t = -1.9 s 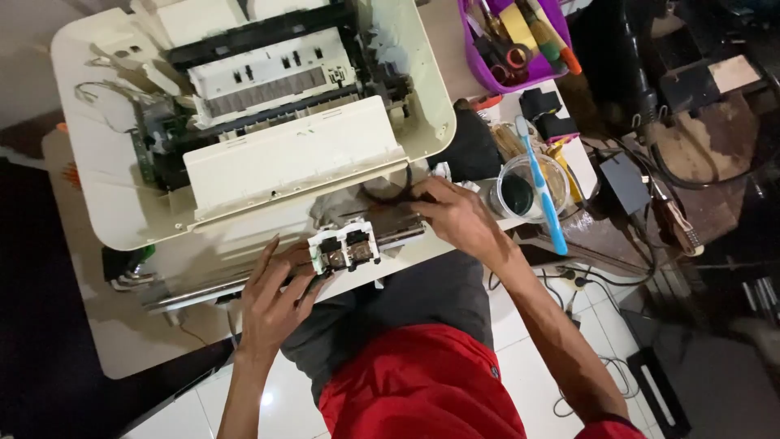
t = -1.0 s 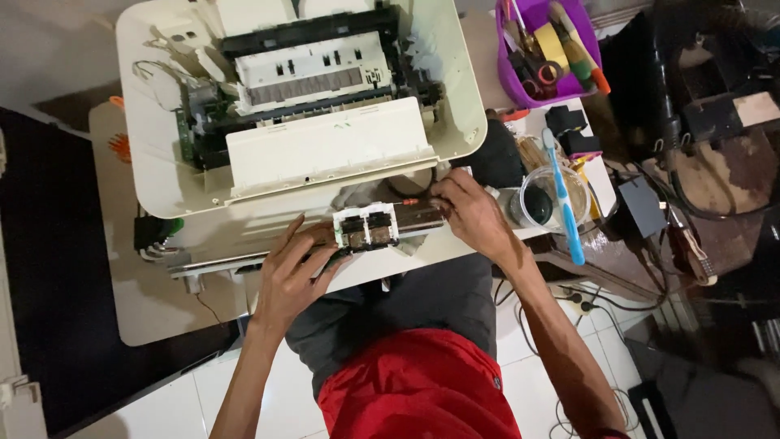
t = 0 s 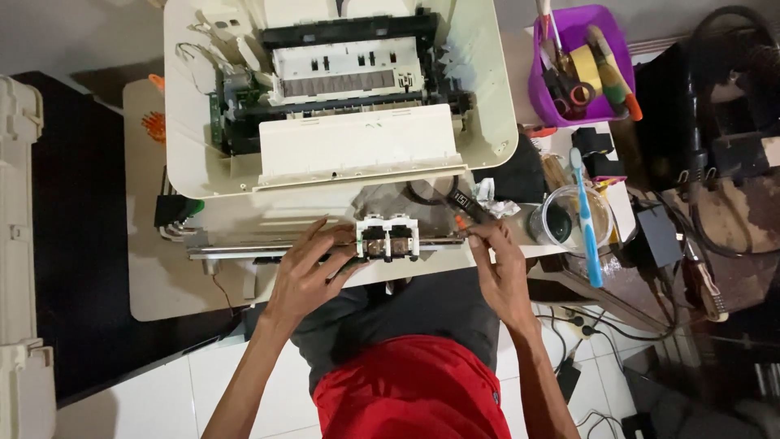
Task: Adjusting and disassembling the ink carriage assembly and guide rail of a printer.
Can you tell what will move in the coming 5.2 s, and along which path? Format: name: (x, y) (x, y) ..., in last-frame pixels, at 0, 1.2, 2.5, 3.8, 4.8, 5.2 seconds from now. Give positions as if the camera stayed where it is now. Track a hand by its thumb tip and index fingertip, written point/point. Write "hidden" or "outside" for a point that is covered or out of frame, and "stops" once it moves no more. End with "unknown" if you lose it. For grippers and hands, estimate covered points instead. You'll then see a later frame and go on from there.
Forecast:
white ink carriage assembly on metal guide rail: (386, 239) (380, 235) (379, 228) (379, 227) stops
left hand: (363, 257)/(360, 254) (363, 252)/(361, 249) (359, 240)/(362, 238) (367, 247)/(362, 236) (361, 241)/(363, 233) (360, 242)/(361, 235)
right hand: (477, 236)/(464, 234) (398, 227)/(394, 227) (389, 233)/(386, 227) (390, 233)/(385, 228) (392, 224)/(389, 216) (393, 220)/(388, 217)

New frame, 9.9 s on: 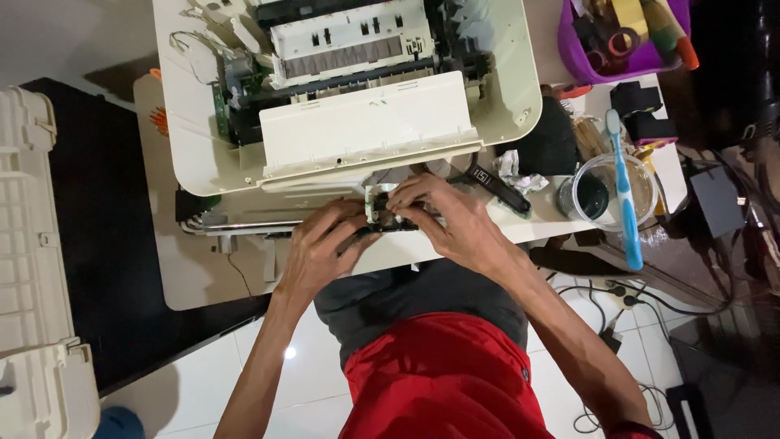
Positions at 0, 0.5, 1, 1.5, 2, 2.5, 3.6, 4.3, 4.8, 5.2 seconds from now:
small orange-handled screwdriver: (397, 207) hidden hidden hidden hidden (396, 200) (396, 254) (396, 257) (387, 252) (390, 250)
right hand: (400, 209)/(396, 201) (394, 217)/(389, 214) (395, 210)/(389, 205) (393, 207)/(390, 203) (397, 203)/(391, 195) (399, 203)/(397, 196) (400, 231)/(395, 236) (392, 227)/(389, 224) (392, 226)/(385, 212) (392, 230)/(389, 222)

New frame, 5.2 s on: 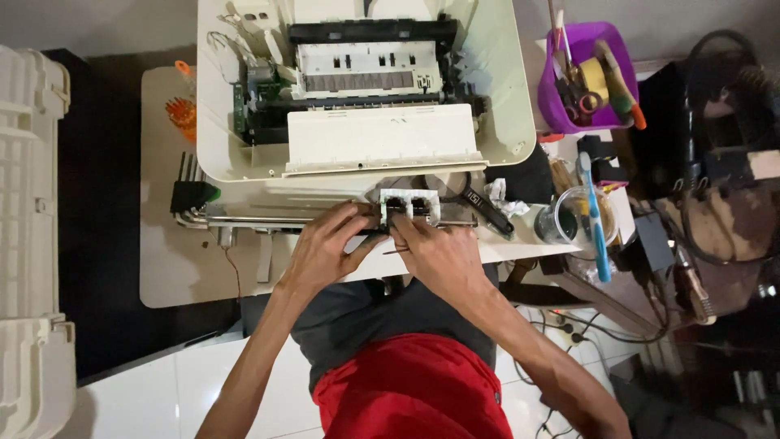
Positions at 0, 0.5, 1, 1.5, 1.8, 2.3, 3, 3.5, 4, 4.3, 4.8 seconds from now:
left hand: (384, 232)/(378, 224) (383, 238)/(377, 228) (382, 233)/(378, 222) (383, 237)/(376, 220) (384, 236)/(372, 190) (391, 232)/(397, 211) (388, 226)/(392, 212) stops
right hand: (402, 232)/(399, 226) (394, 220)/(406, 219) (396, 217)/(401, 218) (398, 219)/(400, 224) (401, 219)/(401, 219) (403, 223)/(404, 221) (406, 222)/(404, 218) (402, 225)/(403, 227) stops

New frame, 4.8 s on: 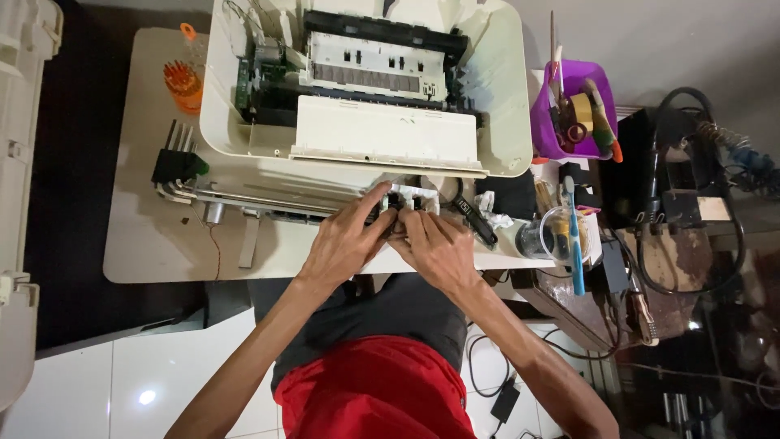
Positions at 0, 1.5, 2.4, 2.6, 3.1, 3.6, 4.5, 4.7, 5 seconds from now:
small orange-handled screwdriver: hidden hidden (429, 255) (429, 254) (420, 256) (410, 249) stops
left hand: (381, 221)/(391, 213) (386, 222)/(390, 219) (393, 225)/(404, 213) (397, 227)/(405, 214) (390, 230)/(396, 224) (391, 226)/(397, 215) (384, 223)/(394, 212) stops
right hand: (400, 223)/(404, 217) (465, 233)/(463, 237) (408, 231)/(414, 225) (406, 232)/(414, 225) (407, 230)/(407, 226) stops

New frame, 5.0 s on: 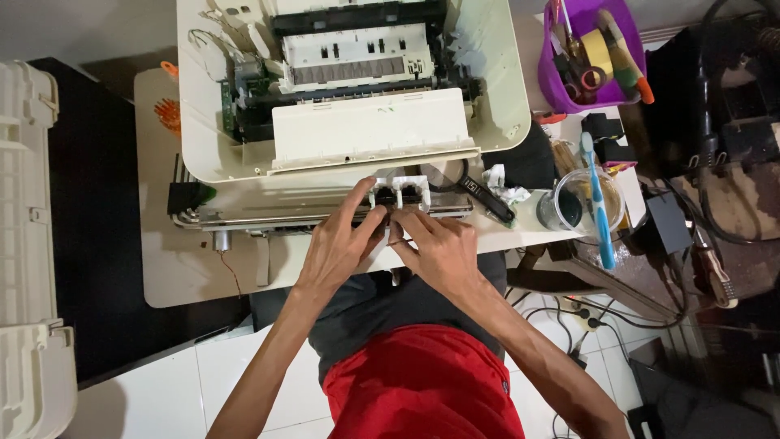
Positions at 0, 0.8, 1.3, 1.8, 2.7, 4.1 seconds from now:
left hand: (378, 220)/(382, 210) (377, 219)/(381, 208) (381, 212)/(387, 192) (380, 220)/(380, 214) (363, 216)/(362, 201) (390, 229)/(376, 214)
right hand: (401, 223)/(394, 218) (401, 223)/(394, 218) (399, 222)/(393, 218) (398, 220)/(395, 217) (397, 225)/(393, 228) (426, 265)/(423, 255)

